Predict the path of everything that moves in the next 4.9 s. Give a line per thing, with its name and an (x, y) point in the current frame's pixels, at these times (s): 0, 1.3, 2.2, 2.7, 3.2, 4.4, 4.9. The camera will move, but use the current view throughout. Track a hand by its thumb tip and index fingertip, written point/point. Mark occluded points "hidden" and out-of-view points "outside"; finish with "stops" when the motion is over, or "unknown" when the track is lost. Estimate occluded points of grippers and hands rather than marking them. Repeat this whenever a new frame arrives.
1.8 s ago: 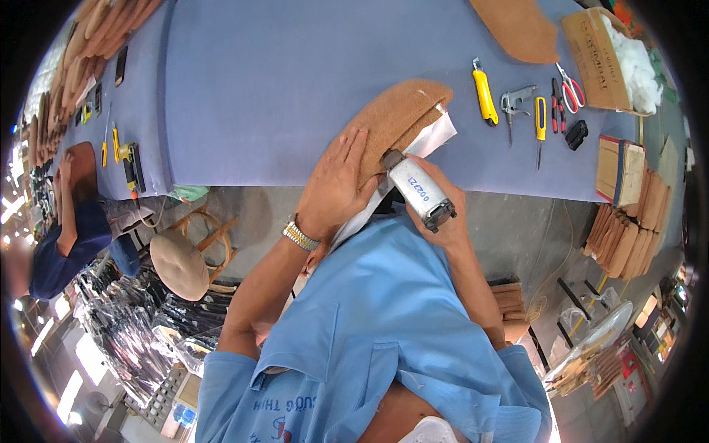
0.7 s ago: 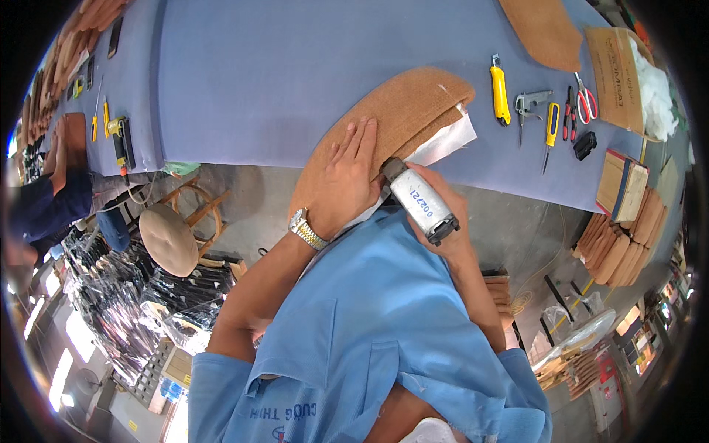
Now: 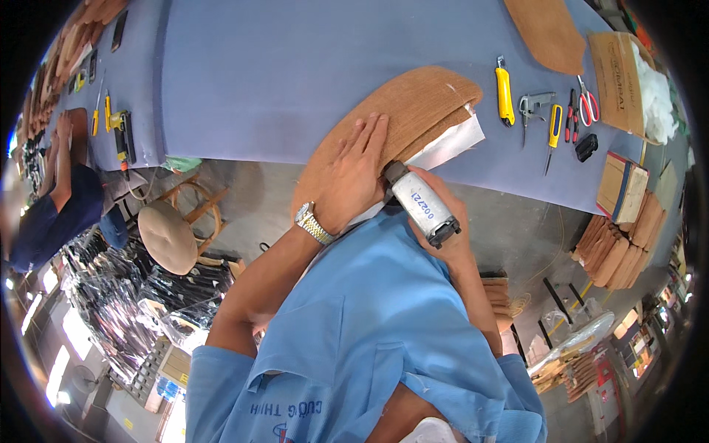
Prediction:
brown upholstered cushion panel: (379, 135) (371, 138) (373, 131) (416, 98) (406, 85) (405, 94) (402, 97)
silver pneumatic staple gun: (422, 204) (412, 203) (419, 183) (475, 93) (457, 91) (446, 164) (448, 169)
left hand: (381, 176)/(383, 116) (367, 182)/(354, 127) (371, 174)/(372, 121) (425, 100)/(420, 69) (395, 68)/(401, 55) (393, 138)/(374, 90) (398, 145)/(380, 92)
right hand: (411, 214)/(411, 168) (400, 213)/(401, 168) (406, 199)/(407, 154) (445, 116)/(455, 95) (434, 103)/(440, 87) (431, 173)/(434, 128) (434, 177)/(431, 130)

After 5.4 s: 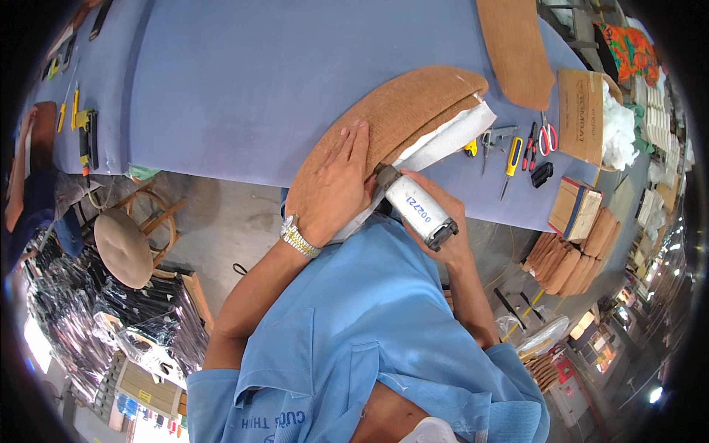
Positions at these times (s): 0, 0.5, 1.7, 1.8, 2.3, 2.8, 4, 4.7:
brown upholstered cushion panel: (379, 133) (379, 136) (368, 146) (368, 142) (371, 137) (371, 137) (364, 137) (370, 126)
silver pneumatic staple gun: (418, 207) (415, 209) (410, 208) (408, 206) (404, 213) (395, 220) (396, 208) (390, 217)
left hand: (368, 178)/(361, 122) (365, 183)/(354, 123) (367, 192)/(354, 140) (366, 193)/(350, 139) (360, 192)/(345, 140) (355, 194)/(343, 140) (322, 167)/(328, 138) (349, 200)/(323, 149)
right hand: (404, 214)/(405, 173) (401, 219)/(405, 175) (395, 218)/(398, 176) (392, 217)/(398, 175) (387, 222)/(389, 179) (381, 229)/(383, 185) (382, 223)/(380, 180) (376, 227)/(376, 183)

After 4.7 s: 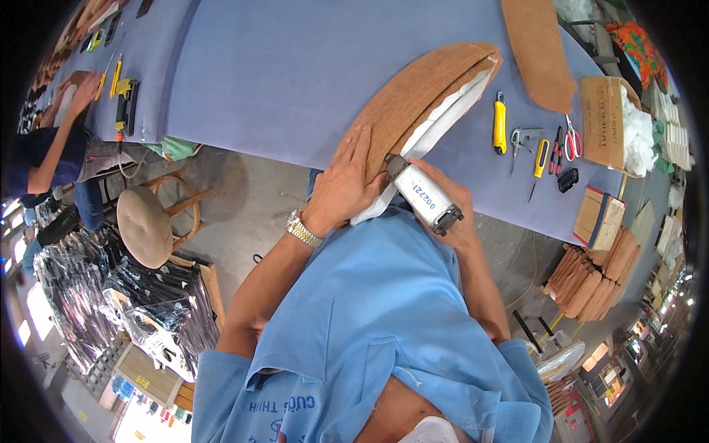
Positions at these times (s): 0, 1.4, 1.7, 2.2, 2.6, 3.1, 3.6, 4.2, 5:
brown upholstered cushion panel: (408, 109) (392, 113) (379, 110) (378, 128) (378, 131) (378, 106) (366, 104) (327, 166) (354, 122)
silver pneumatic staple gun: (424, 194) (418, 214) (418, 211) (412, 204) (414, 213) (408, 216) (404, 213) (468, 156) hidden
left hand: (384, 178)/(362, 128) (379, 188)/(365, 131) (379, 189)/(371, 130) (377, 201)/(359, 137) (372, 199)/(353, 144) (369, 201)/(350, 143) (368, 198)/(352, 142) (374, 182)/(343, 142) (335, 130)/(311, 117)
right hand: (410, 204)/(413, 159) (410, 225)/(406, 179) (408, 222)/(404, 176) (402, 217)/(401, 172) (401, 221)/(404, 179) (395, 224)/(395, 179) (396, 224)/(393, 181) (457, 169)/(471, 143) (452, 50)/(440, 44)

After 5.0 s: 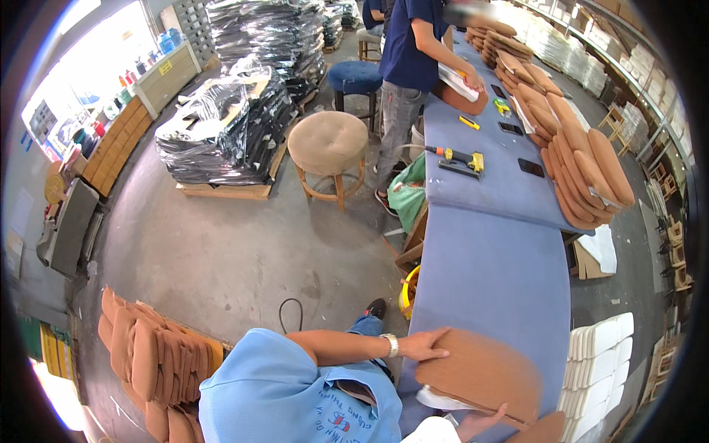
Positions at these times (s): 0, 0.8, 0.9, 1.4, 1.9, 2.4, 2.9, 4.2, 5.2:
brown upholstered cushion panel: (479, 374) (425, 305) (425, 305) (425, 305) hidden hidden hidden hidden hidden
left hand: (448, 353)/(449, 331) (266, 288)/(267, 289) (252, 308)/(255, 313) (178, 267)/(183, 273) (120, 237)/(122, 240) (131, 230)/(135, 233) (122, 196)/(124, 200) (151, 130)/(151, 133) (179, 86)/(179, 88)
right hand: (503, 405)/(502, 397) (347, 266)/(350, 260) (345, 288)/(349, 284) (256, 253)/(260, 257) (195, 210)/(201, 217) (160, 193)/(163, 199) (150, 157)/(152, 158) (169, 82)/(170, 83) (208, 52)/(208, 53)

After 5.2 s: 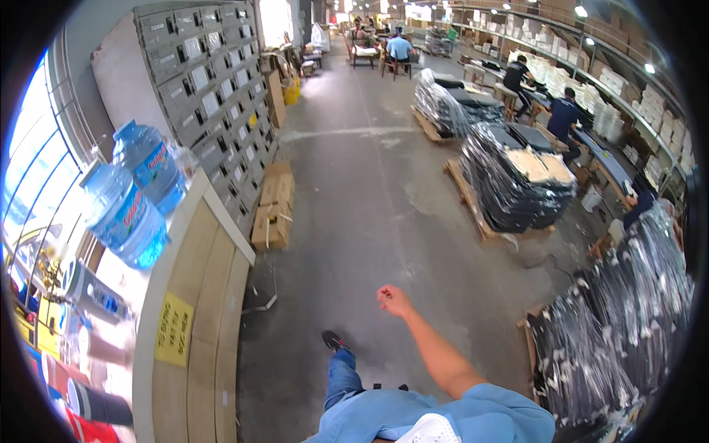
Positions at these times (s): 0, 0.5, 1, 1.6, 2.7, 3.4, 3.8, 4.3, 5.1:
gray metal locker door: (195, 49) (195, 49) (195, 49) (195, 49) (195, 53) (165, 70) (149, 82) (145, 85) (140, 91)
left hand: (320, 436)/(320, 437) (272, 249)/(270, 249) (268, 218)/(267, 219) (216, 75)/(214, 71) (219, 38)/(212, 34) (207, 53)/(198, 41) (199, 59)/(193, 43) unknown
right hand: (380, 301)/(380, 302) (388, 325)/(392, 330) (318, 154)/(321, 157) (222, 60)/(223, 59) (210, 50)/(208, 48) (213, 52)/(211, 50) (156, 79)/(153, 81) (137, 102)/(133, 102) (158, 67)/(154, 66)

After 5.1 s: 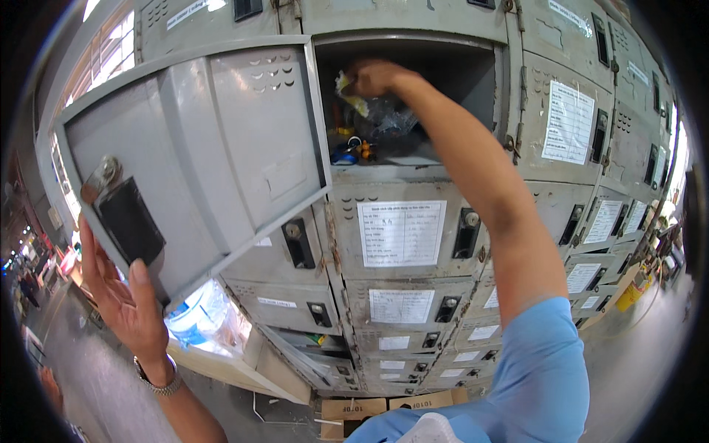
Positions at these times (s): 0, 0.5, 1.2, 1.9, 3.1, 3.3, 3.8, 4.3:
gray metal locker door: (199, 166) (202, 183) stops
packet of yellow cotton swabs: (351, 95) (423, 217) (411, 309) hidden (358, 83) (366, 86) hidden hidden
single yellow cotton swab: hidden hidden (425, 271) (398, 220) hidden hidden hidden hidden
left hand: (129, 263)/(83, 223) (398, 231)/(406, 188) (395, 249)/(400, 238) (407, 199)/(404, 198) (408, 218)/(403, 209) stops
right hand: (342, 95)/(348, 85) (422, 222)/(430, 208) (415, 311)/(420, 297) (346, 90)/(345, 84) (363, 85)/(367, 85) (372, 95)/(369, 91) (366, 86)/(373, 84) (368, 94)/(366, 85)

